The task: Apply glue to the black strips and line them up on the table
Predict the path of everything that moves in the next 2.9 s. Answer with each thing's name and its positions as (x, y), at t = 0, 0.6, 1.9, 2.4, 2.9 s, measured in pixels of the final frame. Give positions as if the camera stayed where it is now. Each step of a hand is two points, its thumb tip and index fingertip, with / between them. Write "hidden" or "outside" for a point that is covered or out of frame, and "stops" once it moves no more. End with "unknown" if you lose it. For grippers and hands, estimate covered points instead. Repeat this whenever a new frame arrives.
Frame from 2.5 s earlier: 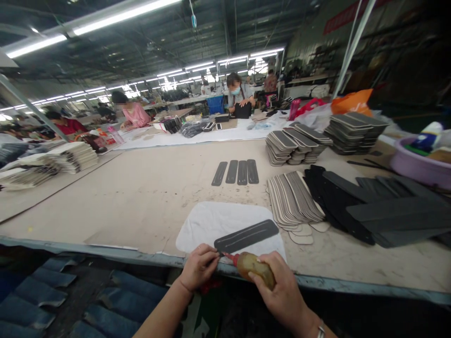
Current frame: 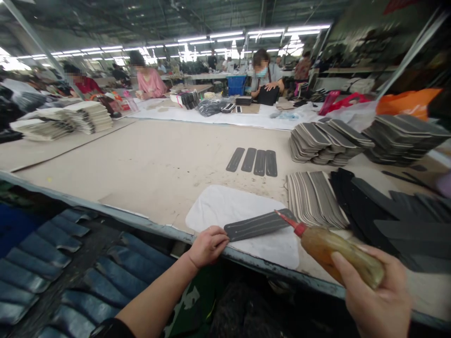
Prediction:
glue bottle with red nozzle: (335, 253) (260, 251) hidden hidden (430, 274)
black rounded strip: (259, 224) (255, 222) (221, 134) (227, 156) (235, 154)
left hand: (227, 241)/(230, 242) (227, 241)/(230, 242) (216, 141)/(213, 144) (223, 166)/(221, 168) (238, 158)/(236, 160)
right hand: (334, 254)/(353, 248) (262, 251)/(267, 245) unknown

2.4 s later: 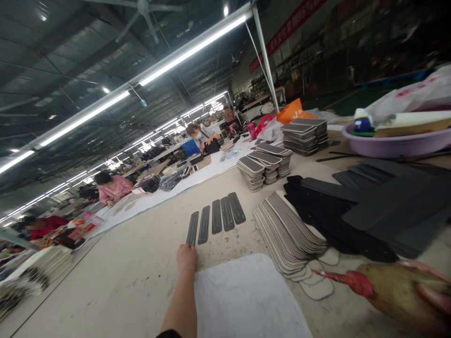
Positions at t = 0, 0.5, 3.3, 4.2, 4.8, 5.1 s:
glue bottle with red nozzle: hidden (416, 293) hidden outside outside outside
left hand: (191, 247)/(192, 248) (196, 233)/(196, 235) outside outside stops

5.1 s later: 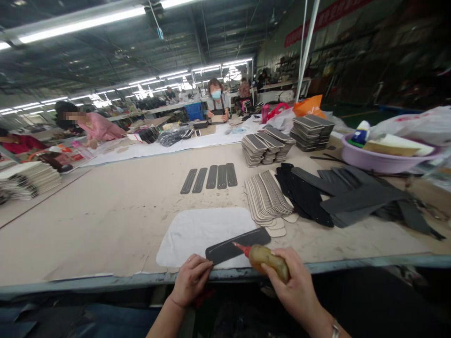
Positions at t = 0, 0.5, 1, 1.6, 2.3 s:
glue bottle with red nozzle: (265, 260) (268, 261) (244, 272) (297, 255) (301, 255)
right hand: (269, 264)/(272, 256) (270, 264)/(273, 257) (249, 277)/(249, 267) (299, 256)/(305, 249) (303, 255)/(309, 249)

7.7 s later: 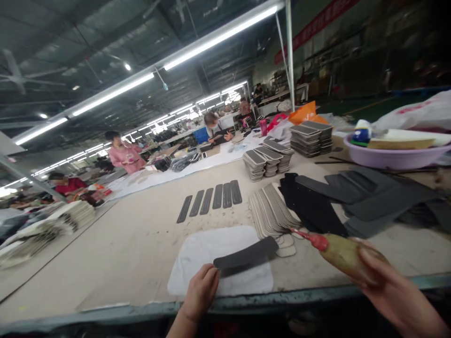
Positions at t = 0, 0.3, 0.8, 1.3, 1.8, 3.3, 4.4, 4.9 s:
glue bottle with red nozzle: (305, 265) (279, 269) (233, 279) (255, 275) (289, 267) (256, 288) (280, 280) (236, 281)
black rounded strip: (246, 256) (238, 259) (235, 262) (239, 264) (240, 263) (239, 262) (238, 262) (235, 261)
left hand: (216, 273)/(221, 273) (214, 286)/(218, 284) stops

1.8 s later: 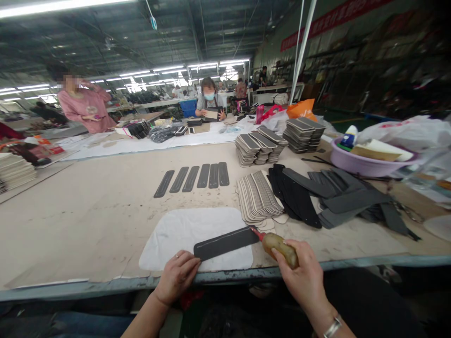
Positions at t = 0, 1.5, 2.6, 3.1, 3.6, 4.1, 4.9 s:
glue bottle with red nozzle: (277, 248) (243, 265) (267, 259) (222, 258) (282, 235) (337, 226) (341, 226)
black rounded strip: (227, 242) (227, 241) (227, 240) (230, 238) (225, 243) (206, 190) (236, 166)
left hand: (196, 264)/(201, 263) (196, 264)/(201, 263) (196, 265)/(200, 264) (196, 265)/(199, 263) (194, 263)/(197, 265) (190, 174)/(187, 181) (246, 170)/(243, 171)
right hand: (276, 251)/(283, 245) (247, 269)/(249, 261) (268, 260)/(275, 252) (223, 259)/(227, 251) (284, 229)/(289, 222) (351, 222)/(346, 218) (362, 222)/(342, 217)

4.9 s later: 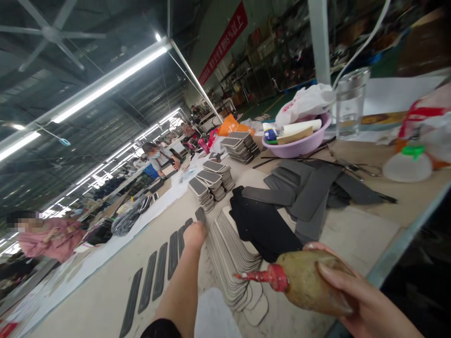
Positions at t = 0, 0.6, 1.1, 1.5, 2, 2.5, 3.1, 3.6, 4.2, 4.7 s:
glue bottle with red nozzle: (310, 281) (312, 275) (365, 244) (384, 241) (376, 242) (345, 277) outside outside outside outside
black rounded strip: (316, 195) (316, 195) (316, 195) (317, 199) (287, 201) outside outside outside outside outside
left hand: (203, 228)/(203, 229) (216, 220)/(217, 221) (309, 252)/(290, 230) (312, 220)/(300, 210) (284, 214)/(288, 218) outside outside outside outside outside
right hand: (323, 267)/(307, 251) (330, 258)/(315, 248) (392, 239)/(375, 236) (410, 236)/(390, 232) (403, 235)/(381, 230) (351, 269)/(340, 264) outside outside outside outside

